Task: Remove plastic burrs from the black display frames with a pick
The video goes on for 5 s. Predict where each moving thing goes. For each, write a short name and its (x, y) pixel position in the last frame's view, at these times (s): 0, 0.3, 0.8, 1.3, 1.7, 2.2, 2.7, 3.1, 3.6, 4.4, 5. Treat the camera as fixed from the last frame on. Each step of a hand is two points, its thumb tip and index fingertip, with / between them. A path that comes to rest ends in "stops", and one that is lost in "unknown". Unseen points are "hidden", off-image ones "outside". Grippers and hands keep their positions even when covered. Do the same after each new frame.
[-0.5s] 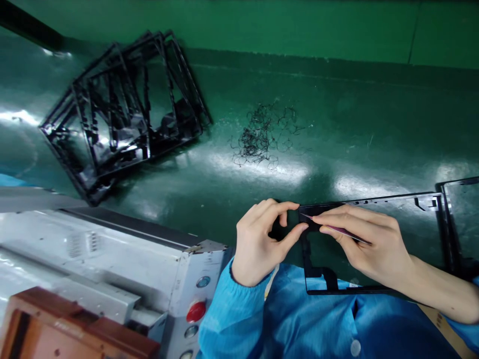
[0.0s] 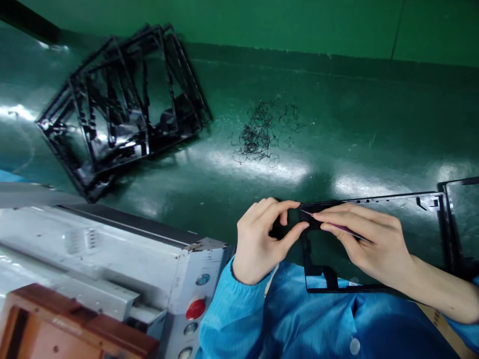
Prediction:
black plastic display frame: (376, 244) (376, 245) (377, 246) (372, 245) (371, 245) (373, 246) (371, 255) stops
pink metal pick: (337, 225) (337, 225) (337, 231) (341, 250) (343, 252) (343, 249) (339, 247) stops
left hand: (306, 219)/(300, 207) (305, 219)/(300, 206) (295, 211)/(300, 207) (299, 207)/(300, 208) stops
right hand: (326, 224)/(314, 219) (328, 222)/(314, 220) (328, 229)/(313, 228) (330, 244)/(317, 251) (329, 245)/(319, 254) (330, 244)/(318, 253) (327, 245)/(315, 248) (326, 247)/(315, 250) (327, 244)/(317, 248) (326, 249)/(316, 254) (327, 248)/(317, 254)

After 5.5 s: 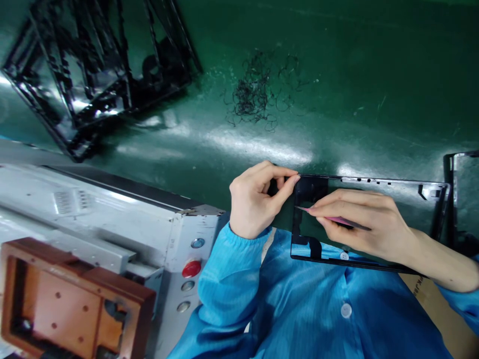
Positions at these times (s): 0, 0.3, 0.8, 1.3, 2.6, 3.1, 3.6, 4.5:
pink metal pick: (335, 218) (335, 219) (335, 218) (334, 217) (334, 217) (335, 219) (332, 227) (328, 252)
right hand: (321, 216)/(310, 220) (320, 216)/(310, 221) (321, 214)/(312, 219) (321, 214)/(311, 219) (320, 216)/(311, 219) (320, 216)/(311, 221) (318, 223)/(311, 229) (317, 247)/(309, 254)

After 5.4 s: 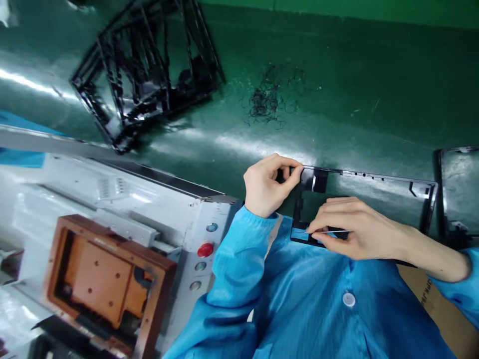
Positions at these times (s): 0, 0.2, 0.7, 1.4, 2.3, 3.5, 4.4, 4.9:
black plastic display frame: (362, 212) (354, 207) (350, 211) (365, 241) hidden hidden hidden hidden
pink metal pick: (329, 231) (332, 233) (344, 198) (416, 210) hidden hidden hidden hidden
left hand: (299, 166)/(300, 168) (292, 162)/(294, 163) (282, 171)/(285, 168) (283, 186)/(283, 177) unknown
right hand: (315, 235)/(310, 239) (317, 235)/(306, 234) (328, 197)/(328, 201) (424, 186)/(393, 197) unknown

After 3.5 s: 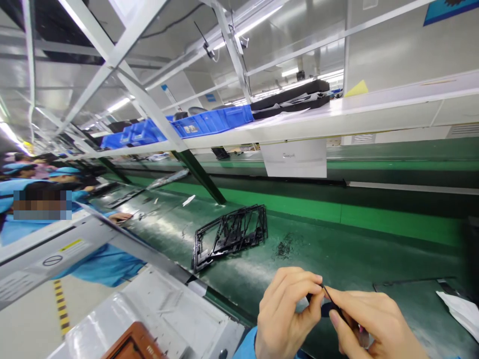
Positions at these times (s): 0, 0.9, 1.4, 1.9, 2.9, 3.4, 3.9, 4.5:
black plastic display frame: (329, 327) (332, 328) (328, 334) (329, 338) (335, 337) (332, 331) (328, 323) (330, 316)
pink metal pick: (358, 331) (358, 330) (358, 345) (366, 344) (383, 341) (376, 310) (366, 296) (377, 276)
left hand: (314, 285)/(321, 295) (315, 285)/(319, 296) (316, 292)/(315, 306) (315, 299)/(307, 313) (318, 289)/(315, 308) (296, 301)/(295, 310) (306, 271)/(311, 277) (277, 293)/(283, 302)
right hand: (334, 313)/(315, 310) (334, 312)/(320, 318) (328, 317)/(322, 334) unknown

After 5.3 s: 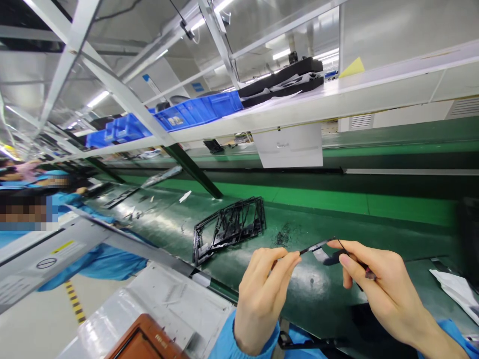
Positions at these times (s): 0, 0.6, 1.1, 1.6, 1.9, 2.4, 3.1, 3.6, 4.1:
black plastic display frame: (326, 297) (325, 293) (327, 297) (329, 291) (331, 283) (327, 284) (335, 283) (342, 279) (327, 278)
pink metal pick: (367, 272) (368, 262) (366, 268) (372, 263) (383, 255) (369, 260) (383, 261) (392, 253) hidden
left hand: (290, 261)/(300, 257) (281, 280)/(291, 287) (282, 264)/(290, 271) (280, 257)/(288, 254) (262, 257)/(269, 254) (287, 265)/(295, 269) (286, 251)/(292, 250) (267, 249)/(271, 250) (263, 246)/(269, 252)
right hand: (344, 257)/(328, 245) (343, 248)/(329, 238) (339, 255)/(325, 244) (346, 249)/(332, 239) (356, 240)/(343, 231) (345, 246)/(333, 236) (356, 245)/(342, 235) (366, 236)/(353, 228) (358, 232)/(340, 205)

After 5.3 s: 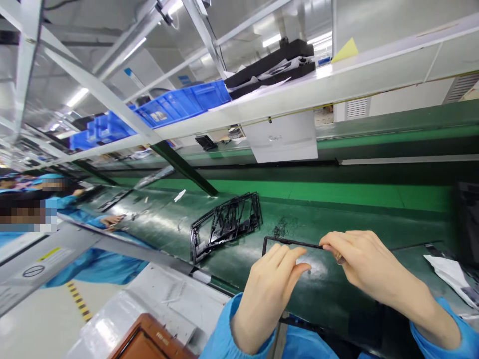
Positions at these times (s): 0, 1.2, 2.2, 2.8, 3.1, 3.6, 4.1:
black plastic display frame: (337, 294) (339, 297) (341, 307) (341, 306) (342, 310) (336, 307) (340, 303)
left hand: (308, 262)/(308, 255) (295, 253)/(309, 246) (277, 247)/(282, 255) (276, 258)/(287, 253) (257, 247)/(264, 247) (269, 233)/(274, 240) (261, 236)/(265, 241)
right hand: (346, 252)/(325, 254) (346, 250)/(333, 258) (351, 255)/(337, 262) (350, 252)/(339, 260) (353, 252)/(342, 259) (319, 254)/(328, 268) (334, 257)/(327, 268)

